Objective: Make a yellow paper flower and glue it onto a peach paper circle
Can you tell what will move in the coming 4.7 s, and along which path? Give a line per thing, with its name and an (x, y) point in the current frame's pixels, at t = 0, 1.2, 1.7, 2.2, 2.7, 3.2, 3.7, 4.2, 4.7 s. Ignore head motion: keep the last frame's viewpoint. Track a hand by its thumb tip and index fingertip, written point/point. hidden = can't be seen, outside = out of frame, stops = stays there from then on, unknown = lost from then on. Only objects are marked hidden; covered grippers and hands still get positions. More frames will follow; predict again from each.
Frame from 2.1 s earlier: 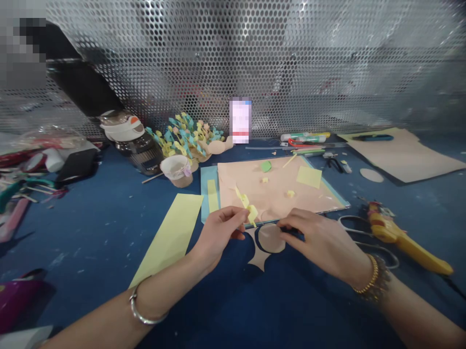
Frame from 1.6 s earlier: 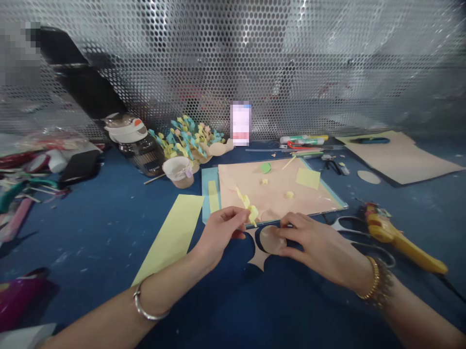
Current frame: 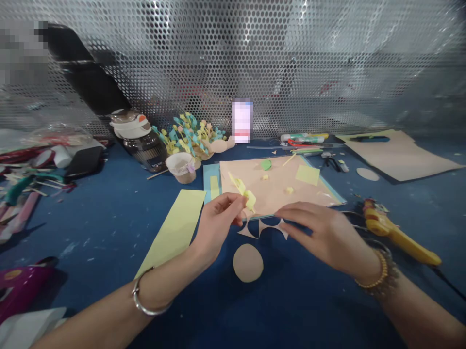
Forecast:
yellow paper flower: (246, 195) (241, 218) (241, 218) (237, 217) (231, 210) (232, 212) (254, 244) (249, 227) (250, 224)
peach paper circle: (248, 263) (248, 263) (248, 263) (248, 263) (248, 263) (248, 263) (249, 266) (249, 261) (251, 241)
peach paper offcut: (262, 226) (262, 224) (262, 224) (262, 224) (262, 224) (254, 222) (266, 204) (265, 196) (265, 196)
yellow hot glue gun: (395, 234) hidden hidden hidden (292, 223) (285, 229) (305, 203) (315, 205) (320, 198)
left hand: (246, 196)/(245, 208) (239, 218)/(237, 229) (240, 219)/(238, 228) (236, 216)/(234, 228) (230, 210)/(229, 222) (232, 213)/(231, 223) (254, 240)/(250, 253) (247, 226)/(247, 237) (248, 227)/(250, 238)

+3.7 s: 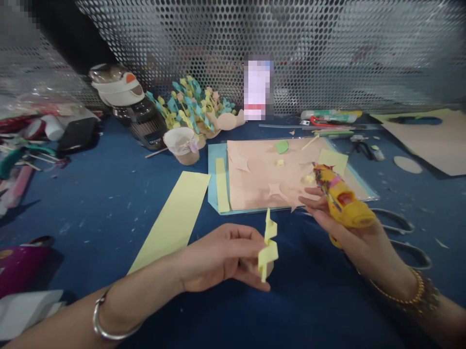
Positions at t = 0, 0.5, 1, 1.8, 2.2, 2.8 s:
yellow paper flower: (269, 247) (263, 224) (264, 220) (232, 176) (252, 197) (255, 194)
peach paper circle: (258, 265) (259, 261) (263, 238) (257, 231) stops
peach paper offcut: (282, 195) (282, 185) stops
yellow hot glue gun: (342, 201) (361, 205) (373, 197) (332, 222) (329, 229) (341, 265)
left hand: (269, 242)/(263, 258) (260, 223)/(261, 237) (260, 223)/(263, 238) (232, 181)/(234, 191) (250, 199)/(252, 214) (254, 193)/(252, 210)
right hand: (315, 214)/(311, 201) (326, 216)/(323, 211) (344, 214)/(337, 211) (312, 240)/(305, 236) (310, 249)/(303, 235) (318, 274)/(317, 235)

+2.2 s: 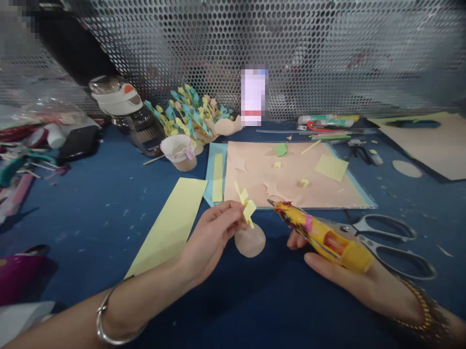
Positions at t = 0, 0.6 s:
yellow hot glue gun: (324, 238) (338, 277)
right hand: (306, 259)/(299, 244) (315, 285)/(312, 245)

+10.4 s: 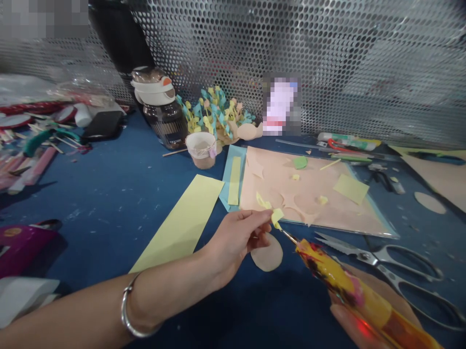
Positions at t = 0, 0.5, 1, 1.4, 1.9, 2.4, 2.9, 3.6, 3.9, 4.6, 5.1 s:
yellow paper flower: (273, 213) (274, 214) (273, 209) (278, 228) (281, 231) (280, 234) stops
yellow hot glue gun: hidden hidden hidden (374, 237) (366, 237) (365, 238) (363, 238) (362, 238) (365, 239) stops
left hand: (274, 206)/(267, 230) (274, 207)/(268, 231) (276, 218)/(273, 224) (274, 236)/(275, 238) (274, 243)/(275, 244) (271, 243)/(274, 244) (271, 245)/(275, 249) stops

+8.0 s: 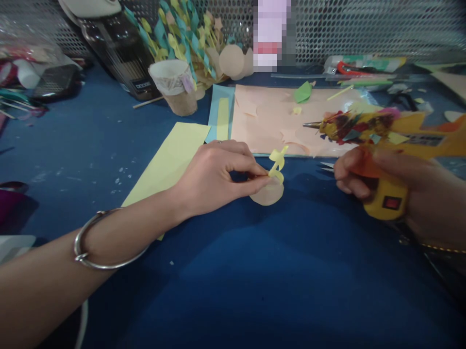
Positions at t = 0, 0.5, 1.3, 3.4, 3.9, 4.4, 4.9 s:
yellow paper flower: (277, 164) (277, 165) (277, 164) (267, 169) (267, 169) (267, 169) (276, 168)
yellow hot glue gun: (392, 140) (392, 140) (393, 139) (403, 139) stops
right hand: (362, 152)/(349, 173) (362, 151)/(350, 171) (363, 152)/(349, 172) (366, 148)/(345, 166) (361, 149)/(345, 168) (363, 149)/(346, 169) (368, 145)/(350, 169)

